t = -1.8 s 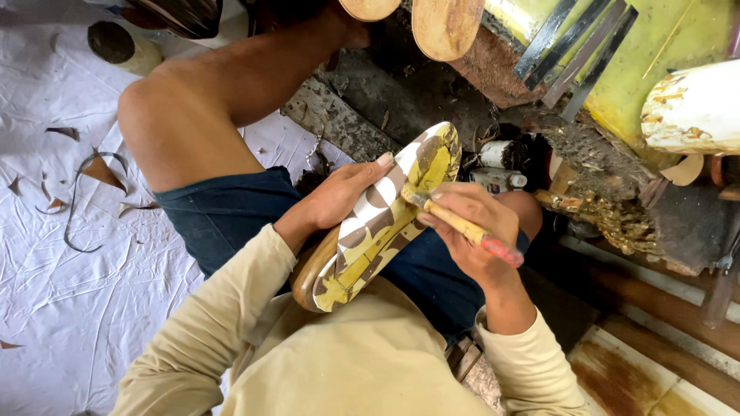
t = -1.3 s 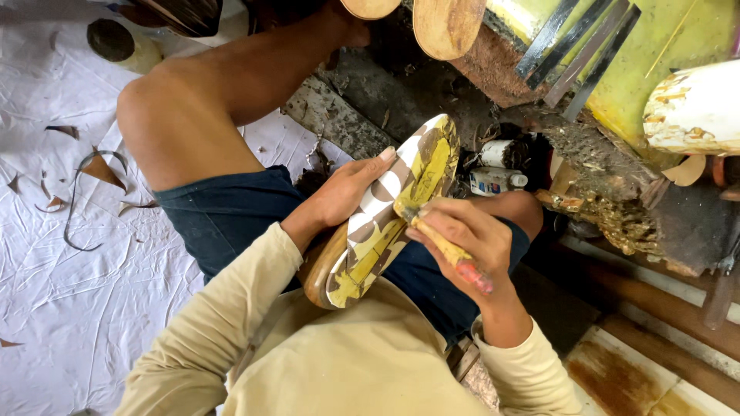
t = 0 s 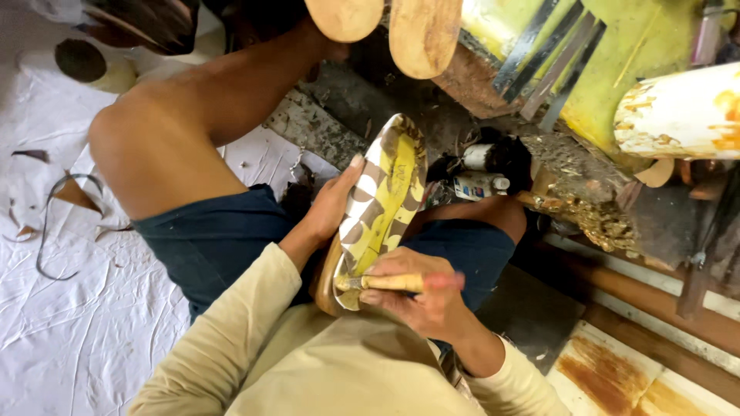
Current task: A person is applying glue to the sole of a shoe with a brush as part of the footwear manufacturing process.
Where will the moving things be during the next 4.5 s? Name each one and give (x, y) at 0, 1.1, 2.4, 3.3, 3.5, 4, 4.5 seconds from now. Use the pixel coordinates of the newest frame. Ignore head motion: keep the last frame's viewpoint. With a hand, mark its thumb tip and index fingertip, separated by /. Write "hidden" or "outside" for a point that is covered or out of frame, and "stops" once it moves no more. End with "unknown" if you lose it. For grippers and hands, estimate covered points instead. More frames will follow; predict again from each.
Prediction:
patterned shoe on a wooden last: (375, 214) (377, 222) (402, 210) (402, 204) (400, 200) (394, 200) (389, 204)
wooden glue brush with red tip: (399, 282) outside (443, 270) (446, 253) (464, 242) (439, 269) (437, 262)
left hand: (371, 159)/(382, 182) (366, 179)/(398, 189) (398, 167)/(407, 170) (394, 163)/(406, 164) (390, 157)/(403, 161) (388, 152)/(400, 164) (386, 153)/(394, 171)
right hand: (371, 270)/(378, 259) outside (408, 254)/(426, 243) (411, 254)/(424, 238) (419, 248)/(433, 234) (399, 261)/(410, 251) (396, 255)/(398, 247)

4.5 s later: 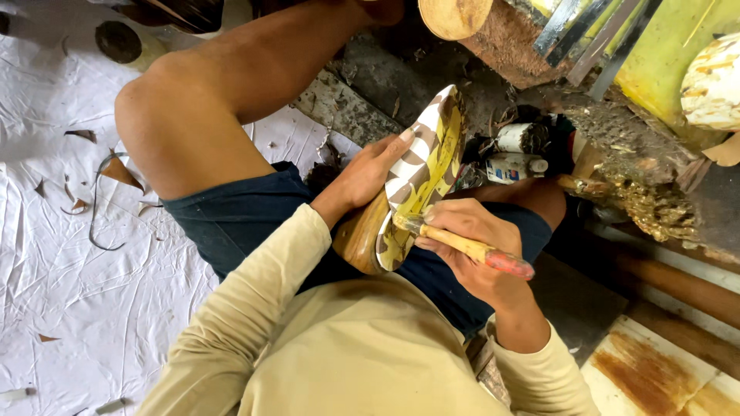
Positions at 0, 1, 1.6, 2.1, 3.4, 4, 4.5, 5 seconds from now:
patterned shoe on a wooden last: (414, 183) (414, 180) (423, 185) (469, 199) (506, 204) (522, 204) (538, 210) (516, 213)
wooden glue brush with red tip: (462, 244) (455, 264) (475, 256) (495, 254) (608, 207) (609, 212) (720, 298) outside
left hand: (411, 127)/(420, 148) (416, 126)/(422, 142) (432, 136)/(438, 149) (489, 153)/(487, 166) (463, 190)/(470, 183) (457, 276)/(489, 201) (472, 257)/(517, 194) (459, 243)/(492, 185)
right hand: (419, 235)/(421, 227) (409, 260)/(410, 251) (424, 267)/(426, 255) (449, 255)/(466, 236) (577, 192)/(580, 194) (574, 200)/(587, 200) (695, 285)/(692, 266) outside

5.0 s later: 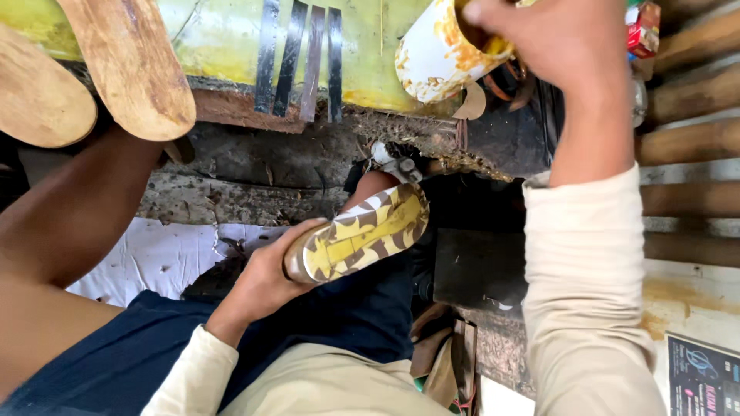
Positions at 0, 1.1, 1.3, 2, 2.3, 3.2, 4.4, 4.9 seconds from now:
patterned shoe on a wooden last: (358, 235) (360, 235) (358, 235) (355, 233) (354, 233) (351, 230) (356, 258) (360, 254)
wooden glue brush with red tip: (499, 35) (386, 265) (376, 275) (375, 260) (378, 270) (383, 238) (417, 209) (408, 222)
left hand: (325, 286)/(326, 223) (336, 286)/(334, 221) (336, 283)/(334, 218) (332, 277)/(335, 209) (329, 277)/(334, 208) (324, 273)/(327, 204) (313, 168)/(326, 185) (313, 164)/(325, 185)
right hand: (495, 17)/outside (349, 259)/(366, 248) (341, 267)/(353, 254) (337, 257)/(348, 244) (339, 272)/(342, 267) (360, 247)/(358, 240) (378, 203)/(390, 192) (367, 212)/(380, 197)

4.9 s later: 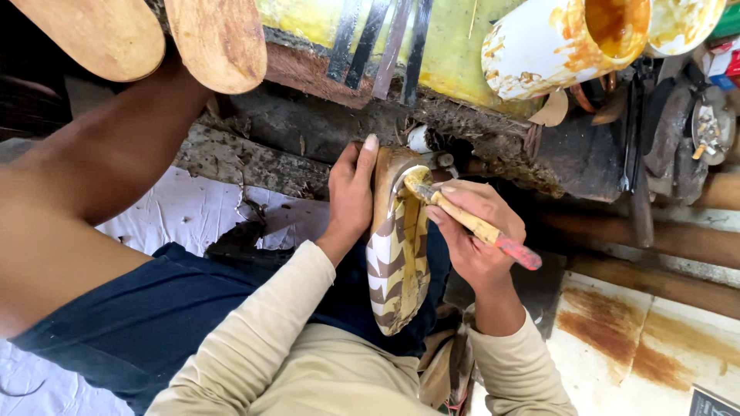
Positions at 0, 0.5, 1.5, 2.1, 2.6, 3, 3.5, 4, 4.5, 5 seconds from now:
patterned shoe on a wooden last: (399, 243) (396, 242) (394, 241) (395, 242) (389, 240) (369, 239) (348, 239) (340, 246) (339, 251) (336, 254)
wooden glue brush with red tip: (472, 222) (470, 218) (449, 225) (461, 193) (455, 169) (478, 236) (583, 230) outside (443, 226) (439, 213)
left hand: (369, 141)/(375, 164) (372, 143)/(377, 164) (367, 144)/(372, 165) (368, 150)/(370, 163) (379, 179)/(373, 167) (362, 188)/(379, 192) (363, 196)/(375, 192) (334, 186)/(376, 198) (350, 207)/(353, 176) (342, 213)/(351, 181)
right hand: (427, 203)/(445, 189) (428, 200)/(436, 185) (419, 217)/(420, 209) (432, 196)/(443, 185) (440, 175)/(443, 173) (483, 228)/(464, 227) (555, 223)/(550, 209) outside (412, 227)/(425, 209) (395, 205)/(415, 193)

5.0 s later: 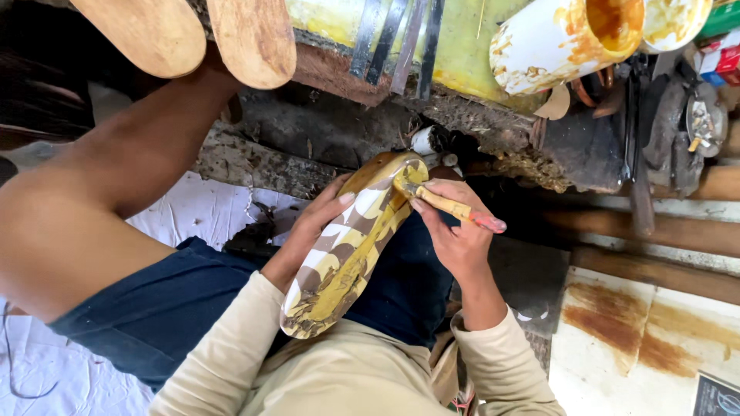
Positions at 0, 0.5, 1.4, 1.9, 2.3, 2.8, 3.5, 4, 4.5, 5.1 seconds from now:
wooden glue brush with red tip: (449, 205) (419, 250) (427, 238) (410, 257) (466, 187) (424, 214) (414, 236) (404, 261) (379, 297) (384, 283)
left hand: (359, 205)/(364, 177) (355, 200)/(360, 174) (355, 198)/(355, 171) (354, 198)/(352, 171) (351, 198)/(351, 173) (349, 191)/(349, 170) (351, 190)/(349, 170) (350, 190)/(349, 171) (355, 195)/(353, 178) (353, 194)/(353, 177)
right hand: (407, 198)/(426, 186) (387, 232)/(396, 225) (389, 226)/(402, 218) (375, 247)/(381, 239) (421, 192)/(433, 184) (396, 223)/(400, 214) (376, 230)/(389, 222) (364, 251)/(376, 239) (353, 281)/(353, 273) (355, 274)/(360, 264)

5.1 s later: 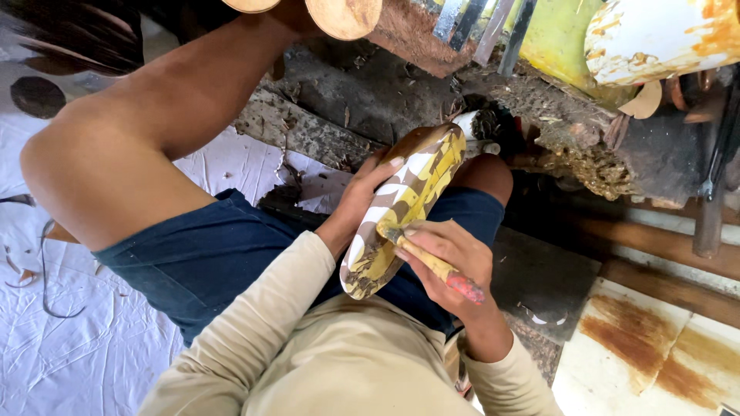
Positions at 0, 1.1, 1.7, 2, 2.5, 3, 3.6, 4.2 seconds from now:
patterned shoe on a wooden last: (402, 210) (431, 210) (443, 201) (444, 200) stops
wooden glue brush with red tip: (430, 260) hidden (466, 249) (469, 248) (493, 239) (482, 255) (450, 283) (475, 262)
left hand: (407, 164)/(404, 147) (437, 164)/(456, 186) (451, 159)/(458, 180) (451, 159)/(460, 181) (460, 162)/(462, 179) (460, 167)/(456, 178) stops

